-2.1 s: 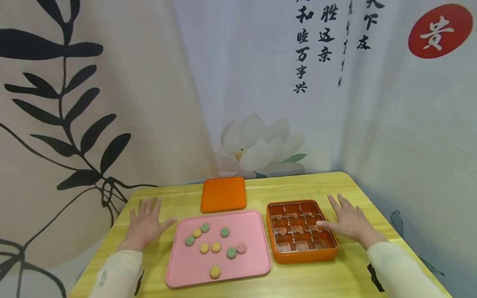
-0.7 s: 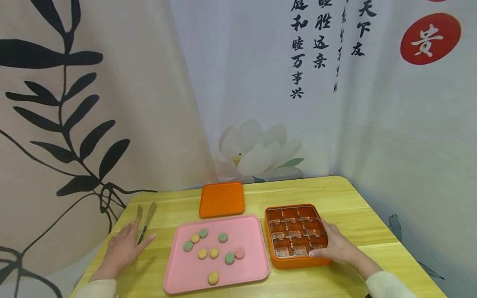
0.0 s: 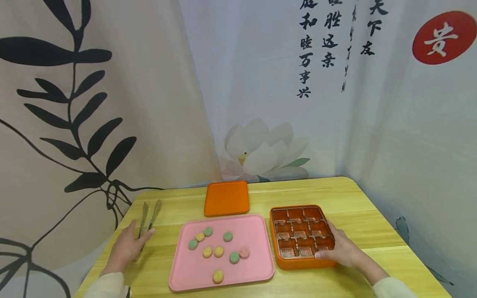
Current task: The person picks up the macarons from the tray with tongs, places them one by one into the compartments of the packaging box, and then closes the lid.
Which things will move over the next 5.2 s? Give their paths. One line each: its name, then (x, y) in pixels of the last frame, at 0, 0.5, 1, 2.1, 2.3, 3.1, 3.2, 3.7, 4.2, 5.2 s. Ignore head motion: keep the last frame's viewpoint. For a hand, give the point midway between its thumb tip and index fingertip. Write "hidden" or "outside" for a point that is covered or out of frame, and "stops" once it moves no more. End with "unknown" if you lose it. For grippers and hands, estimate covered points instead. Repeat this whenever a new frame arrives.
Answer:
metal tongs: (146, 224) (145, 226) (146, 225) (147, 223) (146, 223) (136, 215) (136, 215) (146, 212) (166, 214) (193, 234)
left hand: (139, 223) (135, 224) (136, 232) (139, 234) (139, 235) (126, 229) (126, 228) (133, 224) (153, 226) (177, 243)

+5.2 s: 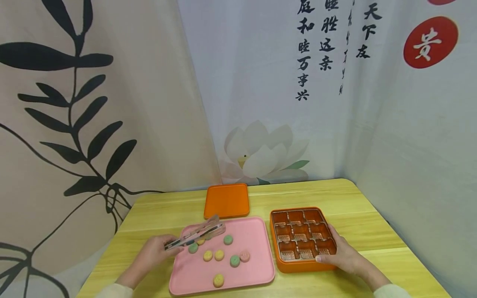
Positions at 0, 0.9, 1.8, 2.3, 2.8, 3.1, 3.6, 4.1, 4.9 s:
metal tongs: (195, 235) (201, 244) (200, 246) (200, 245) (205, 239) (215, 235) (238, 231) (264, 247) (256, 240)
green macaron: (228, 239) (228, 239) (227, 238) (226, 237) (230, 230) (240, 226) (264, 224) (290, 243) (289, 257)
left hand: (178, 245) (184, 255) (185, 257) (184, 256) (188, 250) (197, 246) (219, 242) (241, 256) (236, 250)

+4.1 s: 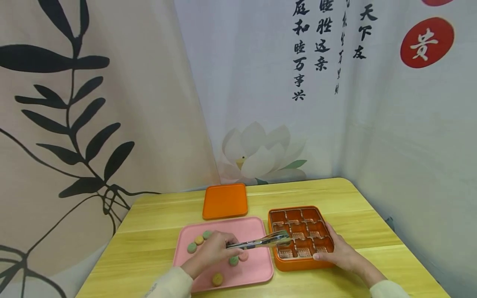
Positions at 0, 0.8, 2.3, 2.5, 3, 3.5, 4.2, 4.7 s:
metal tongs: (259, 243) (250, 235) (185, 255) (183, 264) (180, 275) (184, 278) (185, 273) (186, 270)
green macaron: (285, 239) (283, 252) stops
yellow macaron: (218, 279) (218, 279) (218, 279) (218, 279) (218, 279) (218, 279) (215, 267) (214, 263)
left hand: (236, 251) (231, 245) (168, 263) (164, 272) (161, 283) (165, 285) (167, 283) (166, 281)

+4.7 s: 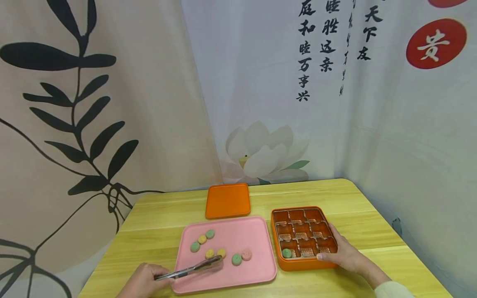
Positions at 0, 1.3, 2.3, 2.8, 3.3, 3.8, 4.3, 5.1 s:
metal tongs: (189, 270) (239, 234) (281, 237) (275, 231) (260, 227) (231, 232) (207, 231) (179, 252)
yellow macaron: (218, 263) (264, 228) (305, 235) (306, 253) stops
left hand: (170, 280) (219, 243) (259, 245) (255, 239) (240, 237) (214, 240) (191, 241) (163, 263)

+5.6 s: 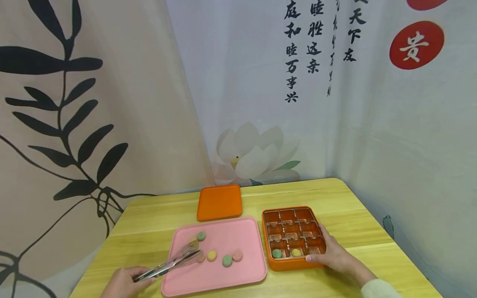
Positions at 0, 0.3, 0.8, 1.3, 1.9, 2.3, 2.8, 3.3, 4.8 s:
metal tongs: (168, 265) (169, 267) (169, 267) (169, 266) (184, 250) (202, 239) (225, 229) (246, 226) (289, 236)
yellow macaron: (200, 257) (200, 257) (198, 255) (197, 253) (211, 239) (228, 230) (250, 221) (270, 220) (316, 237)
left hand: (151, 277) (151, 279) (151, 280) (152, 278) (167, 261) (186, 248) (208, 239) (227, 236) (268, 242)

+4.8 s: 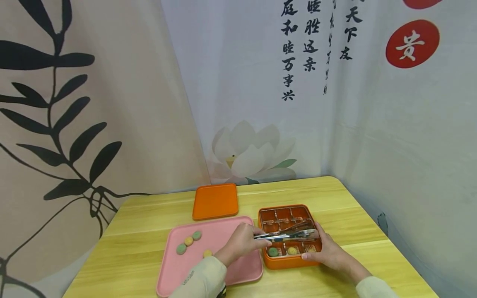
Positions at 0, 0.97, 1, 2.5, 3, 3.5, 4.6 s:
metal tongs: (285, 234) (266, 221) (264, 221) (197, 238) (182, 249) (176, 260) (175, 263)
yellow macaron: (312, 235) (313, 250) stops
left hand: (264, 241) (246, 232) (245, 232) (181, 247) (166, 259) (158, 270) (157, 275)

